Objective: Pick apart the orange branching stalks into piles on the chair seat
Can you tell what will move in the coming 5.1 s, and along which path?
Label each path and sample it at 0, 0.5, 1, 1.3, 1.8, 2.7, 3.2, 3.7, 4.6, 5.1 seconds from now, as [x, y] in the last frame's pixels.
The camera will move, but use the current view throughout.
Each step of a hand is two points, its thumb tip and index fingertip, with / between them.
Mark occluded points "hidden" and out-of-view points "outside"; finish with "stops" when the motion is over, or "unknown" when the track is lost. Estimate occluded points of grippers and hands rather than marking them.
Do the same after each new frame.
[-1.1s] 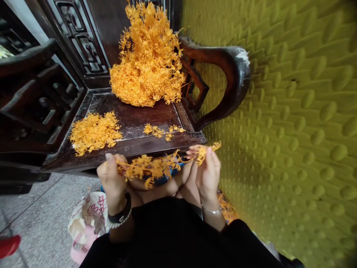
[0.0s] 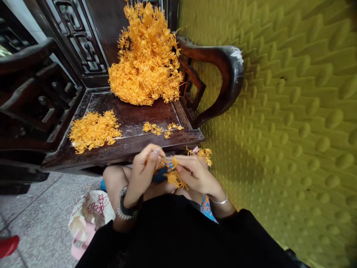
orange branching stalk: [176, 171] [182, 188] [170, 167] [172, 178] [176, 176] [178, 184] [190, 177] [198, 167] [173, 163] [173, 164]
left hand: [156, 151]/[160, 160] [131, 147]/[137, 160] [160, 153]/[166, 161] [170, 161]/[165, 177] [156, 152]/[160, 162] [157, 142]/[156, 157] [154, 124]/[152, 118] [168, 133]/[161, 118] [160, 159]/[165, 149] [166, 163]/[171, 163]
right hand: [175, 165]/[180, 177] [179, 176]/[190, 187] [174, 155]/[182, 169] [172, 163]/[178, 177] [186, 151]/[186, 166] [198, 141]/[197, 160] [208, 137]/[208, 143] [217, 131]/[211, 123] [225, 146]/[221, 136] [180, 167]/[184, 151]

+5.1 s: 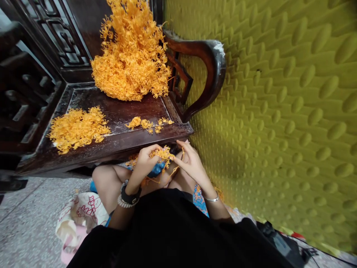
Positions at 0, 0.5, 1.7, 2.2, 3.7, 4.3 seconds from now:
orange branching stalk: [165, 156] [166, 155] [175, 158] hidden [198, 144] [189, 148]
left hand: [159, 156]/[164, 155] [162, 154]/[163, 143] [144, 136]/[146, 137] [80, 127]/[97, 143] [140, 101]/[146, 103] [152, 112]/[155, 109]
right hand: [172, 158]/[175, 143] [166, 150]/[160, 155] [183, 151]/[174, 172] unknown

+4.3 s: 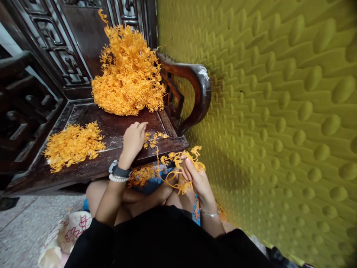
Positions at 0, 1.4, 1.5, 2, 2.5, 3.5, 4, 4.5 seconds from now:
orange branching stalk: [180, 165] [177, 168] [180, 169] [185, 170] [189, 155] [174, 163] [182, 169] [171, 166]
left hand: [145, 127]/[148, 123] [159, 172]/[161, 178] [159, 175]/[161, 182] [155, 186]/[160, 194] [123, 180]/[133, 192] [164, 160]/[166, 168] [167, 191]/[162, 206] [152, 193]/[157, 204]
right hand: [188, 156]/[190, 176] [194, 146]/[194, 173] [196, 145]/[198, 174] [202, 145]/[205, 176] [211, 142]/[206, 170] [182, 157]/[183, 180] [204, 153]/[197, 179] unknown

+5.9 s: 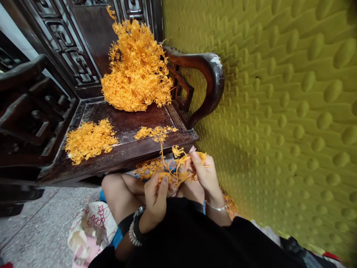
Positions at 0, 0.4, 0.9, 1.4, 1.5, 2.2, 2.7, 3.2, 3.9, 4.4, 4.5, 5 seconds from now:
orange branching stalk: [177, 167] [173, 163] [173, 169] [181, 185] [181, 187] [199, 154] [197, 148] [187, 173] [205, 194] [183, 187] [181, 187] [184, 185]
left hand: [164, 177]/[171, 188] [165, 173]/[165, 185] [167, 171]/[167, 184] [168, 169]/[158, 185] [162, 165]/[153, 182] [134, 166]/[139, 166] [144, 161]/[148, 172] [173, 158]/[171, 159] [85, 158]/[95, 177] [152, 155]/[159, 165] [160, 161]/[168, 172] [165, 166]/[163, 176]
right hand: [193, 151]/[189, 173] [169, 168]/[169, 167] [168, 172]/[173, 179] [172, 172]/[179, 177] [172, 172]/[179, 179] [190, 158]/[203, 173] [192, 149]/[190, 156] [184, 163]/[192, 181] [209, 173]/[211, 191] [187, 179]/[185, 185] [183, 178]/[181, 185] [189, 174]/[190, 182]

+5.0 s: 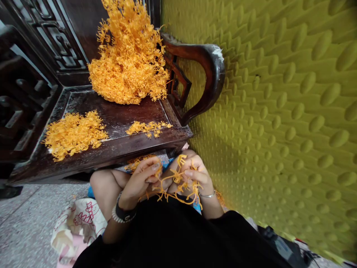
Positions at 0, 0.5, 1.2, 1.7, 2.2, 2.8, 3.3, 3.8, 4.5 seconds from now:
orange branching stalk: [177, 183] [203, 184] [170, 178] [164, 176] [165, 160] [165, 143] [163, 149] [180, 151] [170, 150]
left hand: [159, 164]/[156, 174] [70, 157]/[80, 163] [155, 147]/[153, 163] [135, 142]/[140, 156] [28, 157]/[62, 167] [151, 161]/[148, 179] [160, 158]/[162, 161] [164, 171]/[163, 186] [173, 175]/[171, 189]
right hand: [183, 172]/[184, 180] [197, 174]/[204, 179] [165, 169]/[171, 175] [155, 172]/[171, 173] unknown

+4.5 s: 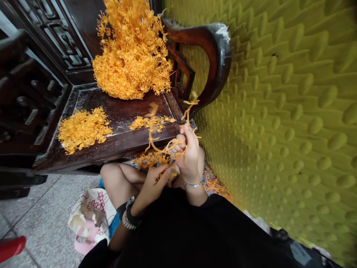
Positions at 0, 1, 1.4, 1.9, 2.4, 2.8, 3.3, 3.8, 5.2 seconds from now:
orange branching stalk: [170, 145] [168, 134] [164, 136] [165, 138] [164, 139] [167, 136] [179, 138] [254, 132] [179, 120]
left hand: [174, 172]/[172, 185] [161, 149]/[162, 150] [160, 150]/[157, 154] [165, 151]/[166, 148] [161, 149]/[163, 148] [166, 158]/[168, 164] [165, 169]/[167, 181] [156, 153]/[159, 156] [162, 136]/[167, 143]
right hand: [188, 123]/[186, 133] [170, 137]/[169, 137] [170, 138]/[170, 140] [171, 138]/[170, 139] [170, 139]/[170, 140] [173, 137]/[173, 140] [172, 139]/[175, 140] [258, 120]/[260, 122] [190, 124]/[189, 127]

